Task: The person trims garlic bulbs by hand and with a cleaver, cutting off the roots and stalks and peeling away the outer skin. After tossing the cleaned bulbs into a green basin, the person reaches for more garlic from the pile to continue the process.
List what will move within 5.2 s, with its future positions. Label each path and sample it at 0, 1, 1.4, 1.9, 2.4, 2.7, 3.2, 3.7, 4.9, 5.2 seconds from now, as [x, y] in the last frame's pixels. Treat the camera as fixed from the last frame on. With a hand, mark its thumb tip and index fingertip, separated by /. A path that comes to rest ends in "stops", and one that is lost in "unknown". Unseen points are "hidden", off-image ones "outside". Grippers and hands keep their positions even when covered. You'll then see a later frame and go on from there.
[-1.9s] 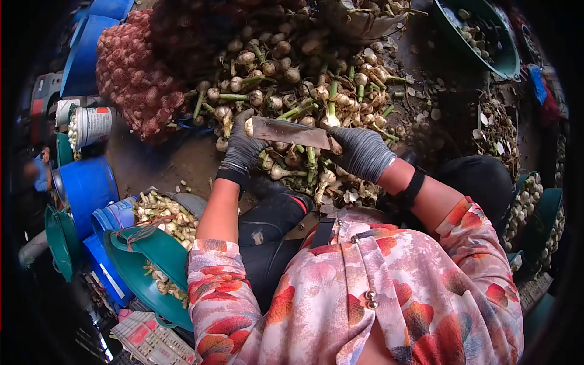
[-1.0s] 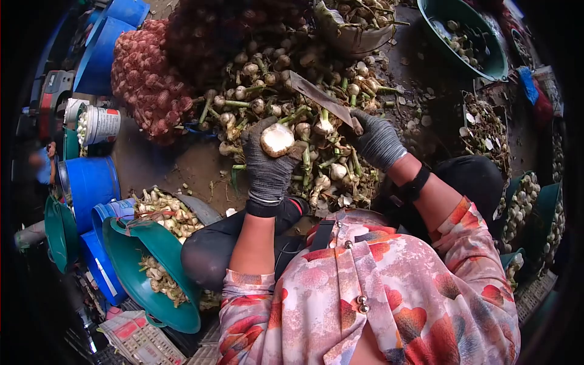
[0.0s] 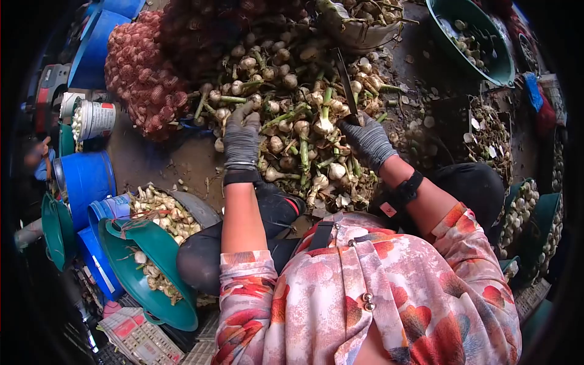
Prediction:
metal cleaver: [347, 84] [314, 78] [328, 95] [309, 165] [299, 152] [301, 155] [298, 131] [314, 105] [278, 151] [295, 169]
garlic bulb with stalk: hidden [304, 153] [305, 140] [306, 143] [290, 134] [293, 137] [248, 135] [95, 262] hidden hidden
garlic bulb with stalk: hidden hidden hidden hidden hidden hidden hidden hidden [289, 129] [295, 144]
left hand: [257, 113]/[251, 107] [315, 155]/[302, 127] [316, 151]/[306, 121] [318, 160]/[310, 136] [305, 152]/[299, 132] [307, 157]/[297, 136] [263, 136]/[250, 122] [93, 262]/[81, 209] [293, 151]/[290, 134] [302, 170]/[299, 157]
right hand: [337, 123]/[342, 123] [311, 136]/[320, 130] [330, 141]/[336, 136] [353, 169]/[348, 158] [345, 168]/[338, 150] [343, 159]/[340, 149] [320, 169]/[319, 155] [318, 144]/[322, 137] [329, 155]/[325, 145] [344, 168]/[333, 152]

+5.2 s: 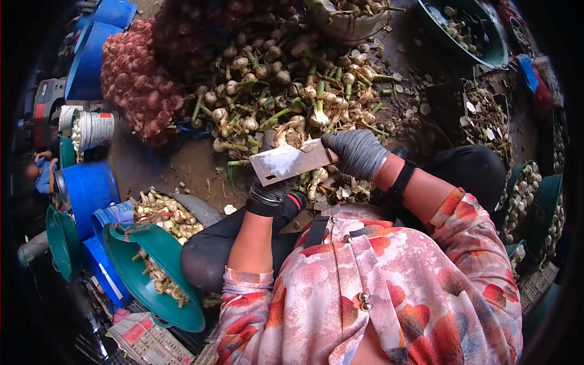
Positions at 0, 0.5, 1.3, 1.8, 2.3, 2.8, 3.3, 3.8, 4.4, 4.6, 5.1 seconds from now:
metal cleaver: [291, 162] [294, 149] [323, 113] [286, 174] [303, 152] [319, 84] [301, 124] [342, 61] [306, 113] [337, 107] [332, 97]
garlic bulb with stalk: [290, 138] [291, 143] [292, 153] [290, 141] [296, 139] [317, 137] [276, 153] hidden hidden hidden hidden
garlic bulb with stalk: [318, 118] [318, 118] [318, 118] [318, 118] [318, 118] [318, 118] [318, 118] [318, 118] [307, 128] [303, 147] [306, 135]
left hand: [298, 162]/[295, 151] [289, 148]/[287, 134] [269, 141]/[291, 130] [265, 134]/[283, 125] [313, 157]/[295, 138] [298, 142]/[288, 125] [277, 155]/[268, 141] [284, 106]/[272, 104] [315, 130]/[311, 122] [312, 152]/[308, 135] [321, 154]/[306, 118]
right hand: [340, 157]/[327, 142] [340, 153]/[337, 142] [357, 139]/[355, 125] [337, 170]/[330, 161] [344, 151]/[340, 137] [317, 143]/[318, 138] [336, 146]/[335, 129] [348, 103]/[353, 99] [344, 138]/[342, 122] [350, 134]/[355, 121] [328, 122]/[329, 134]

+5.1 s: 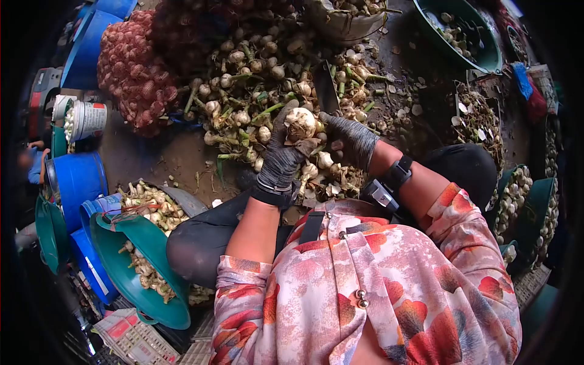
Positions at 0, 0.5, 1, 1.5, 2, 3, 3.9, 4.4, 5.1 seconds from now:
metal cleaver: [326, 89] [292, 146] [330, 77] [265, 127] [257, 164] [341, 67] [294, 96] [335, 65] [288, 147]
garlic bulb with stalk: [299, 123] [299, 123] [156, 169] [215, 143] [248, 139] hidden hidden hidden hidden
left hand: [314, 142]/[299, 107] [308, 146]/[304, 127] [173, 192]/[163, 154] [226, 149]/[212, 136] [277, 178]/[278, 152] [300, 92]/[295, 87] [300, 119]/[300, 109] [306, 151]/[293, 100] [305, 147]/[303, 126]
right hand: [321, 113]/[322, 125] [340, 160]/[336, 144] [350, 107]/[354, 96] [309, 142]/[307, 126] [306, 162]/[305, 153] [337, 99]/[339, 98] [324, 121]/[324, 108] [325, 98]/[328, 110] [338, 152]/[334, 142]

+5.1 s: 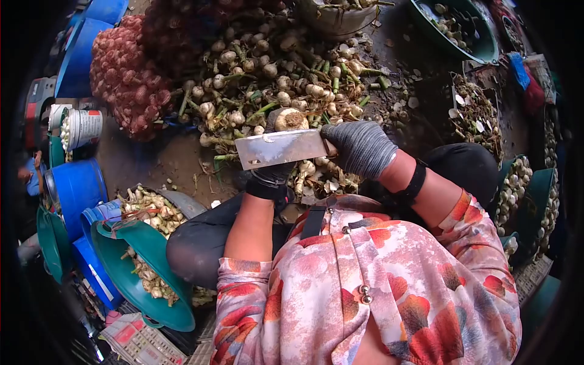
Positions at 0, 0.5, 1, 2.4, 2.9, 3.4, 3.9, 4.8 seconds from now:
metal cleaver: [282, 148] [327, 55] [319, 63] [276, 151] [276, 168] [303, 108] [279, 100] [321, 59]
garlic bulb with stalk: [289, 121] [95, 295] [143, 252] hidden hidden hidden hidden hidden
garlic bulb with stalk: hidden hidden hidden [277, 128] [278, 139] [278, 150] [289, 134] [128, 272]
left hand: [301, 145]/[298, 125] [97, 321]/[72, 276] [291, 105]/[265, 97] [286, 144]/[286, 128] [254, 130]/[279, 126] [301, 167]/[277, 132] [282, 130]/[295, 112] [268, 119]/[264, 124]
right hand: [333, 150]/[329, 140] [341, 94]/[352, 88] [334, 98]/[343, 93] [332, 147]/[321, 138] [330, 154]/[318, 145] [339, 121]/[337, 111] [302, 149]/[304, 121] [327, 100]/[336, 99]

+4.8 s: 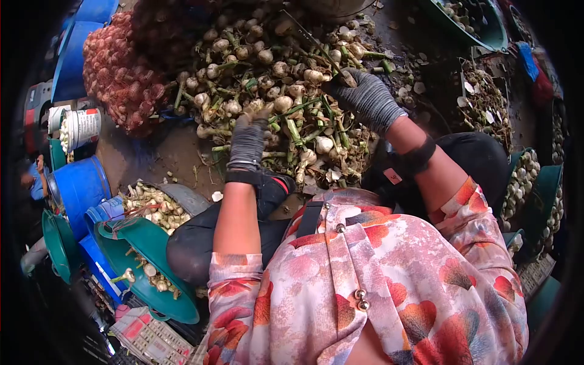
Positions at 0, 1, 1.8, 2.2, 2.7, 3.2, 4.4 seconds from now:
metal cleaver: [315, 44] [274, 147] [302, 74] [281, 143] [283, 89] [273, 95] [342, 43]
garlic bulb with stalk: hidden [281, 116] [273, 122] [279, 117] [214, 121] [222, 128] hidden
left hand: [262, 110]/[259, 114] [292, 135]/[289, 119] [302, 138]/[266, 103] [299, 139]/[280, 112] [223, 118]/[224, 109] [223, 124]/[246, 111] [268, 71]/[258, 63]
right hand: [323, 88]/[333, 87] [332, 150]/[324, 132] [335, 107]/[334, 92] [330, 135]/[326, 125] [307, 135]/[310, 117] [284, 148]/[291, 132] [328, 86]/[334, 97]

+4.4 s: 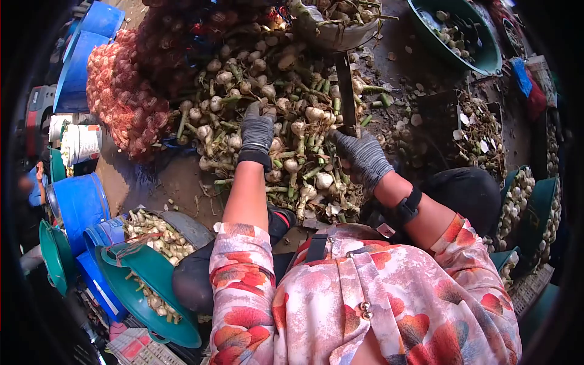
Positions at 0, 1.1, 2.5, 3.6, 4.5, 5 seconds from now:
metal cleaver: [346, 89] [273, 175] [316, 114] [321, 107] [283, 190] [291, 189]
garlic bulb with stalk: hidden [281, 149] [257, 166] hidden hidden hidden
left hand: [272, 109]/[262, 101] [292, 172]/[280, 149] [285, 178]/[251, 155] [259, 161]/[256, 161] [287, 183]/[284, 161] [295, 192]/[287, 172]
right hand: [332, 133]/[337, 143] [324, 178]/[319, 167] [340, 147]/[341, 131] [320, 148]/[325, 145] [336, 192]/[329, 181] [335, 181]/[332, 165]

